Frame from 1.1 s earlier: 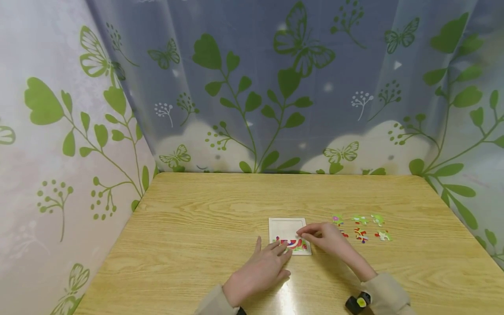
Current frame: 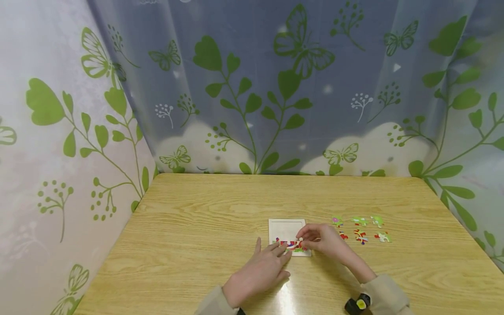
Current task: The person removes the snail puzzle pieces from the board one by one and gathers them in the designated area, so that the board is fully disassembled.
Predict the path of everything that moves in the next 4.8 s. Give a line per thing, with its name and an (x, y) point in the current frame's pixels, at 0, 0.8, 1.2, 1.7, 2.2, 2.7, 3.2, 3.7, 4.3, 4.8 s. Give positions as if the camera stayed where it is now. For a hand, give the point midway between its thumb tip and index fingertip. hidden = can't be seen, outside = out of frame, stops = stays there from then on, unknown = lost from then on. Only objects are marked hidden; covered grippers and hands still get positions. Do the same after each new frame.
green and red corner puzzle piece: (302, 245) (307, 234) (322, 235) (353, 237) (382, 241) (390, 254) stops
right hand: (297, 236) (304, 226) (317, 226) (347, 227) (374, 232) (381, 244) (379, 230) (357, 219) (323, 219) (301, 221)

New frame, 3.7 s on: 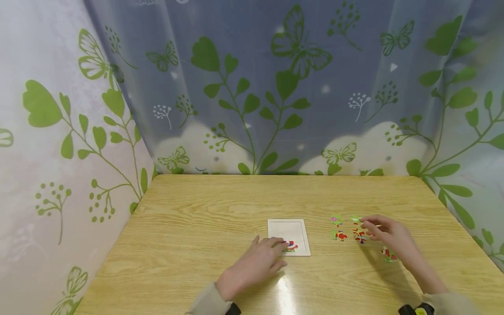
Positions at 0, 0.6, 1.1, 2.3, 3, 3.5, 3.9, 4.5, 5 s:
rainbow-striped edge puzzle piece: (290, 246) (290, 246) (290, 246) (290, 246) (288, 245) (288, 246) (288, 246) (292, 236) (298, 234)
left hand: (286, 249) (278, 253) stops
right hand: (356, 218) (322, 219) (300, 221) (288, 230) (287, 236) (287, 239) (287, 238) (290, 229) (295, 226)

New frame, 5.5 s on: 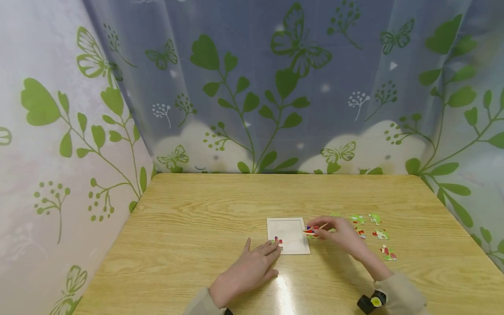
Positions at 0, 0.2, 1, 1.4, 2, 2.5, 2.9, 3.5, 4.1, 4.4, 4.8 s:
rainbow-striped edge puzzle piece: (311, 232) (322, 233) (359, 233) (361, 243) (363, 253) stops
right hand: (308, 224) (317, 226) (353, 226) (356, 236) (356, 245) (353, 226) (343, 218) (310, 216) (284, 225) (278, 228) (275, 230)

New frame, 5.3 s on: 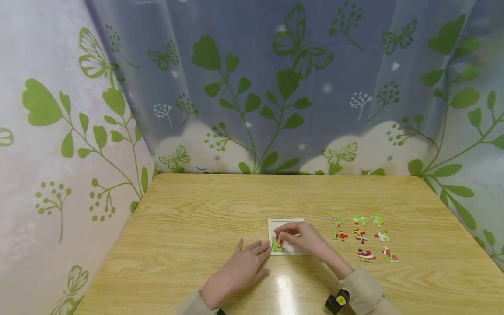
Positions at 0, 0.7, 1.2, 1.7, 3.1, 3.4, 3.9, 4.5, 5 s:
green and magenta corner puzzle piece: (278, 245) (278, 245) (278, 246) (278, 246) (303, 232) (318, 232) (339, 236) (339, 247) (339, 252)
right hand: (276, 229) (277, 234) (278, 238) (277, 239) (300, 222) (314, 222) (333, 225) (333, 238) (333, 244)

